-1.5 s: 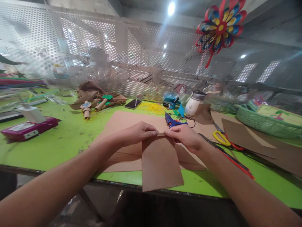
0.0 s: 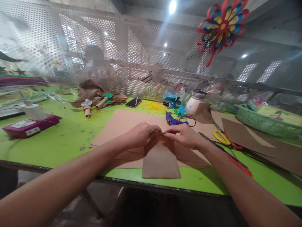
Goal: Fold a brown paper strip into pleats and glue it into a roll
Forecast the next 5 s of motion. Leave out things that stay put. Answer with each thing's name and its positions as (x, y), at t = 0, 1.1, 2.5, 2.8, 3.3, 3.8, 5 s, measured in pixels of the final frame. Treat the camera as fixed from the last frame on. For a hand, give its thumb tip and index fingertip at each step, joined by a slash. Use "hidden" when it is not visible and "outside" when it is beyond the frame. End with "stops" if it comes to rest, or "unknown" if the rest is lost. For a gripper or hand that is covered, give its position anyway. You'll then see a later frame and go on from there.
brown paper strip: (160, 157) (164, 157) (155, 155) (155, 150) (158, 170) (160, 160) (159, 161)
left hand: (158, 134)/(161, 136) (157, 135)/(154, 140) (154, 133)/(155, 136) (154, 128)/(152, 132) (161, 138)/(161, 141) unknown
right hand: (165, 135)/(163, 138) (167, 134)/(167, 139) (167, 137)/(168, 142) (169, 134)/(164, 135) (178, 142)/(164, 132) (166, 131)/(164, 135) (159, 140)/(158, 142)

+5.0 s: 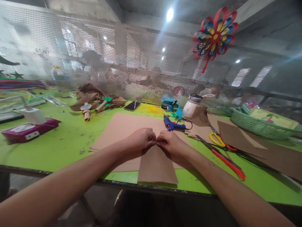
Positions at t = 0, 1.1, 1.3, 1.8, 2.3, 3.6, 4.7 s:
brown paper strip: (157, 164) (157, 164) (157, 165) (155, 165) (152, 164) (154, 155) (158, 155)
left hand: (155, 142)/(155, 144) (143, 144)/(154, 147) (144, 143)/(155, 147) (146, 144)/(156, 148) (157, 136)/(155, 139) stops
right hand: (157, 143)/(156, 145) (168, 148)/(163, 147) (167, 148)/(164, 147) (169, 147)/(164, 149) (162, 144)/(163, 146) (160, 136)/(161, 141) (163, 135)/(161, 137)

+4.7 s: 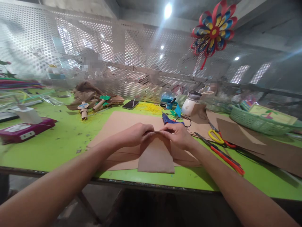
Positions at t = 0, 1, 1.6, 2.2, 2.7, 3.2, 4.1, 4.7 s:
brown paper strip: (156, 153) (158, 150) (166, 151) (141, 155) (148, 161) (150, 172) (153, 173) (155, 171)
left hand: (155, 134)/(152, 138) (150, 132)/(145, 139) (153, 131)/(150, 139) unknown
right hand: (161, 133)/(159, 135) (166, 131)/(166, 134) (176, 120)/(169, 123) (165, 138)/(161, 137) (161, 145)/(153, 122) (158, 150)/(151, 125) (162, 149)/(153, 125) (163, 148)/(153, 127)

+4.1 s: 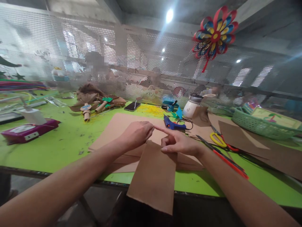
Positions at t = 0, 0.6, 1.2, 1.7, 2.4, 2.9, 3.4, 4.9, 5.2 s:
brown paper strip: (155, 176) (157, 174) (164, 169) (191, 116) (181, 116) (156, 147) (159, 140) (171, 126) (171, 128)
left hand: (152, 130)/(149, 134) (145, 128)/(141, 133) (146, 128)/(149, 118) (141, 115)/(143, 112) (140, 115)/(141, 111) (133, 111)/(135, 106) (134, 110)/(136, 106) (156, 151)/(158, 154) (158, 150)/(160, 154)
right hand: (164, 152)/(155, 127) (165, 150)/(155, 129) (167, 146)/(163, 143) (187, 116)/(183, 108) (192, 111)/(189, 104) (165, 132)/(160, 130) (170, 127)/(165, 124) (182, 120)/(182, 117) (181, 120)/(181, 117)

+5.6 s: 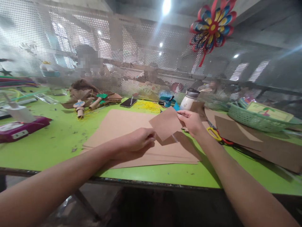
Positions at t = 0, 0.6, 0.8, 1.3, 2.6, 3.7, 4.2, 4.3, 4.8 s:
brown paper strip: (166, 124) (153, 159) (152, 159) (155, 160) (154, 154) (156, 161) (154, 155) (152, 154) (153, 152)
left hand: (155, 141)/(154, 144) (146, 113)/(144, 121) (153, 133)/(150, 139) (150, 139)/(149, 141) (142, 141)/(150, 142) (151, 138)/(153, 138) (153, 133)/(152, 140) (154, 133)/(152, 138) (154, 132)/(154, 135)
right hand: (176, 116)/(176, 113) (156, 140)/(151, 136) (155, 138)/(152, 138) (153, 141)/(152, 142) (161, 142)/(159, 144) (161, 143)/(161, 144) (158, 132)/(152, 135) (159, 131)/(152, 131) (157, 128)/(161, 136)

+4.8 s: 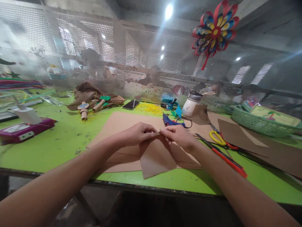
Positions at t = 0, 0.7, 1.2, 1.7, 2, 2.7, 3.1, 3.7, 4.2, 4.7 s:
brown paper strip: (157, 155) (157, 159) (157, 156) (159, 155) (162, 151) (163, 149) (164, 148) (163, 171) (155, 163) (156, 165)
left hand: (158, 135)/(157, 138) (157, 139)/(152, 143) (157, 136)/(158, 136) (155, 137)/(156, 139) (154, 136)/(152, 141) (152, 135)/(148, 140) (152, 135)/(149, 140) (159, 146)/(164, 149) (156, 129)/(158, 135) (153, 144)/(154, 145)
right hand: (161, 131)/(164, 139) (161, 134)/(164, 140) (160, 134)/(160, 135) (162, 135)/(161, 134) (163, 130)/(163, 132) (165, 128)/(165, 130) (165, 127)/(166, 130) (170, 146)/(161, 138) (162, 143)/(161, 147) (159, 145)/(157, 149)

